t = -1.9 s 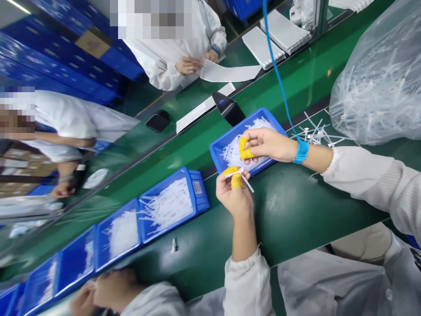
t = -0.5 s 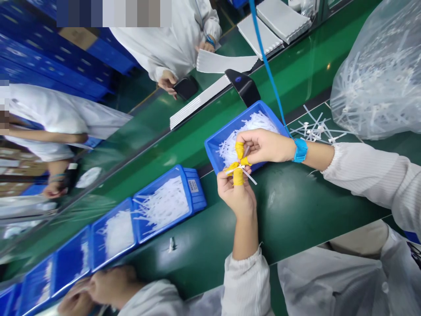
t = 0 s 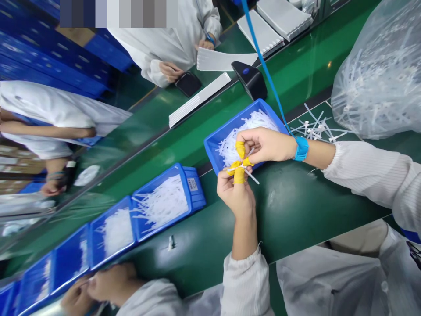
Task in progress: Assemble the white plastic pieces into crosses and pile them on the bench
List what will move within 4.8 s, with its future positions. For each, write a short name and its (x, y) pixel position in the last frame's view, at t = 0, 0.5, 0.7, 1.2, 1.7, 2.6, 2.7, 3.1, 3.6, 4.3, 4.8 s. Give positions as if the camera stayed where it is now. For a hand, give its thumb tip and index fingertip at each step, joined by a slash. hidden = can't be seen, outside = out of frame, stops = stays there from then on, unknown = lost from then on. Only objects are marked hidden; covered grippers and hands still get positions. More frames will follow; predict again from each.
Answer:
right hand: (244, 169)/(243, 155) (246, 169)/(244, 158) (248, 169)/(245, 160) (243, 168)/(238, 155) (242, 175)/(241, 162) (242, 170)/(232, 158) (242, 169)/(232, 159) (246, 170)/(238, 158) (244, 170)/(236, 158) (245, 167)/(235, 158) (244, 164)/(237, 162)

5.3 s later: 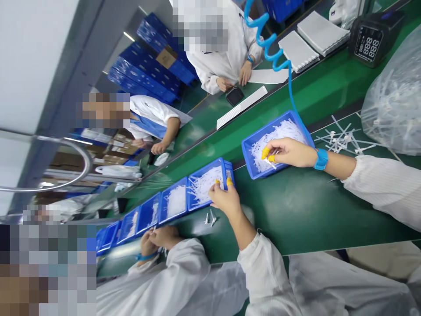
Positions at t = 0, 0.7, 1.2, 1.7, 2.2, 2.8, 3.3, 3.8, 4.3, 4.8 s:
white plastic cross assembly: (269, 162) (266, 163) (266, 166) (267, 167) (268, 169) stops
left hand: (233, 174)/(228, 178) (259, 171)/(257, 166) (264, 170)/(258, 165) (264, 169)/(261, 168) (265, 171)/(260, 171) (265, 171)/(256, 171) (266, 171)/(253, 170) (267, 171)/(256, 171) (267, 172)/(257, 171) (267, 173)/(259, 173)
right hand: (269, 161)/(263, 159) (270, 161)/(263, 161) (268, 167)/(260, 162) (268, 168)/(263, 163) (269, 169)/(264, 165) (268, 169)/(265, 166) stops

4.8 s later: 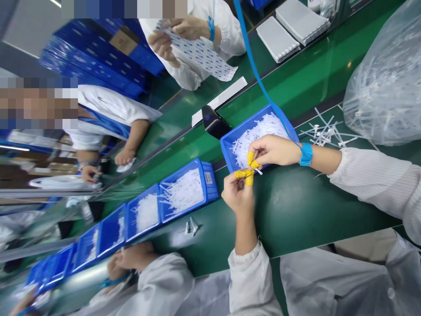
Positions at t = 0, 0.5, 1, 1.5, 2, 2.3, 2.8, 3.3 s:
white plastic cross assembly: (254, 169) (238, 167) (246, 165) (247, 168) (248, 169) (246, 165) (246, 167) (244, 164)
left hand: (250, 173)/(242, 174) (237, 170)/(225, 174) (244, 170)/(232, 175) (248, 170)/(237, 177) (248, 169)/(240, 175) (243, 168)/(232, 171) (246, 169)/(234, 172) (245, 167)/(232, 168)
right hand: (253, 167)/(251, 165) (240, 135)/(244, 146) (249, 170)/(244, 165) (253, 168)/(249, 167) (254, 168)/(251, 169) (251, 166)/(243, 167) (252, 165)/(247, 165) (250, 164)/(247, 163)

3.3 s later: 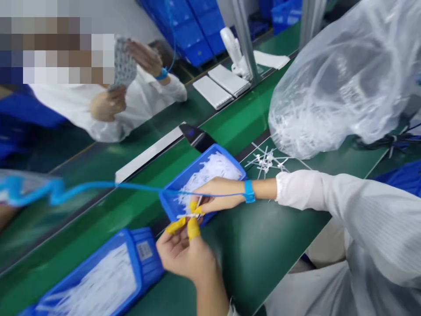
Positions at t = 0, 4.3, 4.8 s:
left hand: (195, 217)/(178, 224) (341, 251)/(343, 232) (282, 253)/(280, 236)
right hand: (200, 211)/(196, 212) (208, 209)/(213, 209) (210, 202)/(218, 201)

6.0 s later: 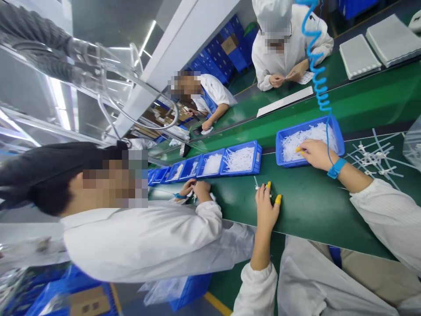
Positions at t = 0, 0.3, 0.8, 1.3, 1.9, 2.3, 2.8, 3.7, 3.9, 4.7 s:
white plastic hub with prongs: (276, 191) (288, 192) (298, 204) (315, 199) (311, 201) (312, 204) (312, 206) (309, 203) stops
white plastic hub with prongs: (270, 186) (281, 186) (279, 190) stops
white plastic hub with prongs: (257, 185) (271, 187) stops
thin white plastic strip: hidden (301, 143) (290, 158) (291, 167) (303, 191) hidden hidden hidden hidden hidden
left hand: (275, 197)/(270, 185) (287, 201)/(283, 190) (293, 206)/(293, 199) (300, 205)/(315, 195) (312, 204)/(310, 203) (313, 206)/(307, 199) (309, 208)/(309, 203) stops
right hand: (302, 152)/(297, 152) (304, 148)/(296, 140) (291, 159)/(289, 158) (293, 167)/(291, 166) (300, 184)/(298, 183) (322, 202)/(317, 201) (321, 203)/(317, 202) (322, 204)/(316, 204) (321, 203)/(317, 203) (318, 204)/(313, 205)

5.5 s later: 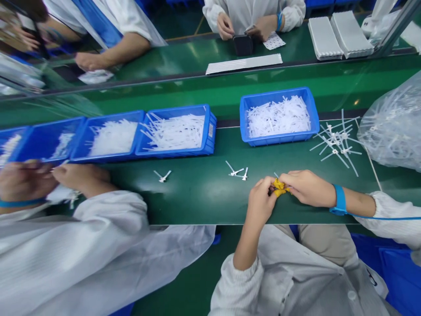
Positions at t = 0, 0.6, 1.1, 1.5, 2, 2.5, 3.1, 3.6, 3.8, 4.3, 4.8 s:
white plastic hub with prongs: (279, 189) (294, 168) (311, 148) (309, 150) (309, 151) (309, 150) (311, 151) (311, 152) (310, 151) (313, 155) (314, 155)
left hand: (276, 191)/(278, 189) (282, 168)/(281, 168) (312, 152)/(299, 140) (308, 150)/(301, 148) (309, 154)/(303, 155) (309, 154)/(306, 155) (311, 153)/(305, 149) (309, 153)/(303, 149) (309, 152)/(303, 146) (309, 155)/(309, 152) (308, 155)/(313, 151)
right hand: (289, 187)/(285, 191) (300, 168)/(296, 158) (316, 150)/(316, 140) (314, 151)/(311, 145) (311, 152)/(316, 146) (312, 152)/(315, 145) (317, 149)/(317, 143) (316, 152)/(317, 142) (315, 152)/(315, 142) (312, 155)/(316, 139) (312, 152)/(314, 137)

